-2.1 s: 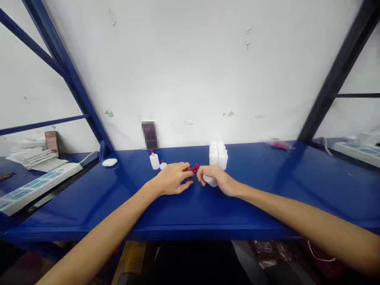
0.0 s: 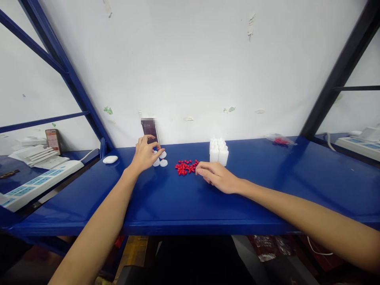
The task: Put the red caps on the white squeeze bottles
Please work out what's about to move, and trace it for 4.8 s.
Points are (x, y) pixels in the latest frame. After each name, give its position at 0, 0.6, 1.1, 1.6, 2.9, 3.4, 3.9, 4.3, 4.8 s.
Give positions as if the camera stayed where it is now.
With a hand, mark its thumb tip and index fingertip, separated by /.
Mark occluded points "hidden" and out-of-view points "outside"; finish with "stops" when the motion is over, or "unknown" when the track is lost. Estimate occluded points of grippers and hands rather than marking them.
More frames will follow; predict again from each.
white nozzle top with red cap: hidden hidden hidden (206, 167) (166, 151) (162, 155) hidden hidden hidden
left hand: (163, 150)/(160, 152) (178, 168)/(178, 171) (177, 172)/(179, 173) (202, 169)/(201, 168) (166, 148)/(165, 149) (163, 149)/(164, 146) (187, 176)/(186, 174) (200, 173)/(202, 173) (201, 175)/(203, 176)
right hand: (197, 169)/(201, 179) (198, 169)/(195, 175) (200, 165)/(203, 180) (204, 158)/(205, 176) (198, 163)/(204, 170) (201, 167)/(206, 175) (199, 169)/(199, 178) stops

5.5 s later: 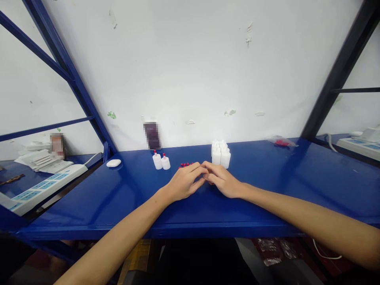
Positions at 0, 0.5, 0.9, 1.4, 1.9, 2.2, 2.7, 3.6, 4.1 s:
stack of white nozzle tops: (225, 159) (225, 159) (225, 159) (225, 159) (225, 159) (224, 158) (224, 157) (216, 158) (214, 161)
white nozzle top with red cap: hidden (199, 165) (164, 149) (163, 155) (157, 157) hidden hidden hidden hidden
left hand: (204, 178)/(206, 177) (191, 162)/(192, 161) (159, 148)/(159, 148) (159, 149)/(160, 149) (164, 150)/(165, 151) (175, 172)/(176, 174) (172, 180)/(172, 184) (193, 181)/(200, 183) (194, 187)/(201, 188)
right hand: (204, 174)/(206, 178) (202, 168)/(200, 168) (206, 174)/(209, 177) (223, 157)/(216, 154) (230, 147)/(227, 142) (228, 149)/(223, 145) (225, 154)/(222, 153) (212, 166)/(209, 170) (209, 172)/(207, 176)

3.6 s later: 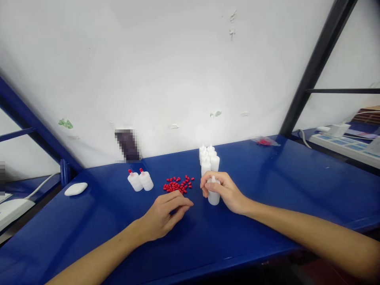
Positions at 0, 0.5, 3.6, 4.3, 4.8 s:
stack of white nozzle tops: (214, 193) (210, 191) (207, 192) (208, 178) (217, 197)
small red cap: hidden hidden (185, 197) (197, 177) hidden
left hand: (184, 206)/(193, 207) (186, 215)/(195, 216) (185, 198)/(188, 195) (200, 179)/(200, 182) (209, 189)/(210, 199)
right hand: (205, 186)/(202, 191) (203, 197)/(200, 201) (197, 196)/(201, 205) (196, 188)/(198, 191) (202, 184)/(207, 204)

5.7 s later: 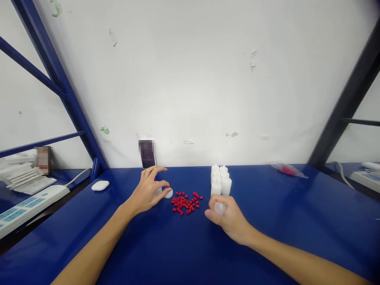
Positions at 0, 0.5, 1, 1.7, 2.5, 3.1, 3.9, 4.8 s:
stack of white nozzle tops: (220, 208) (221, 209) (219, 209) (219, 210) (213, 218) (211, 226) (210, 218) hidden
white nozzle top with red cap: (167, 192) (164, 193) (165, 185) (165, 186) stops
left hand: (167, 187)/(167, 187) (165, 188)/(163, 189) (165, 181)/(164, 180) (179, 195)/(181, 199) (175, 207)/(172, 212) (204, 216)/(214, 221) (204, 219)/(209, 222) (164, 177)/(164, 175)
right hand: (203, 211)/(216, 217) (207, 207)/(216, 219) (205, 206)/(213, 218) (206, 209)/(215, 217) (208, 202)/(204, 215) (207, 209)/(209, 232) (200, 214)/(201, 231) (200, 212)/(212, 228)

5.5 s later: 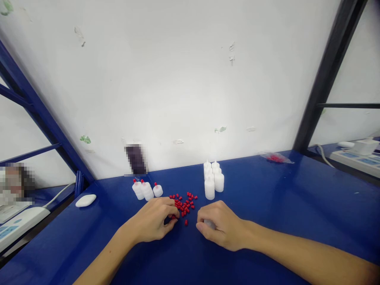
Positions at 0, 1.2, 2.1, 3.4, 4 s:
stack of white nozzle tops: (209, 225) (215, 215) hidden (209, 218) (209, 216)
left hand: (173, 219)/(177, 223) (180, 213)/(184, 216) (205, 223)/(203, 224) (136, 176)/(132, 175) (154, 196)/(145, 181)
right hand: (197, 226)/(206, 234) (206, 196)/(210, 224) (198, 216)/(202, 229) (200, 218)/(203, 223) (200, 218)/(203, 223)

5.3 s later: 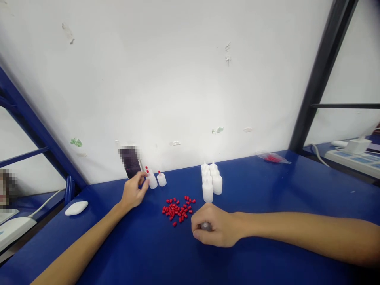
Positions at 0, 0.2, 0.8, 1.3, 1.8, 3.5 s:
stack of white nozzle tops: (206, 226) (206, 225) (206, 219) (205, 222) (207, 220) (206, 216)
white nozzle top with red cap: hidden hidden hidden (199, 215) (203, 214) (160, 170)
left hand: (149, 179)/(149, 178) (168, 206)/(168, 207) (177, 226)/(174, 227) (194, 205)/(199, 220) (198, 205)/(204, 216) (157, 169)/(159, 167)
right hand: (197, 237)/(205, 242) (196, 226)/(202, 234) (195, 206)/(199, 223) (194, 204)/(203, 231) (196, 201)/(207, 230) (197, 225)/(200, 233)

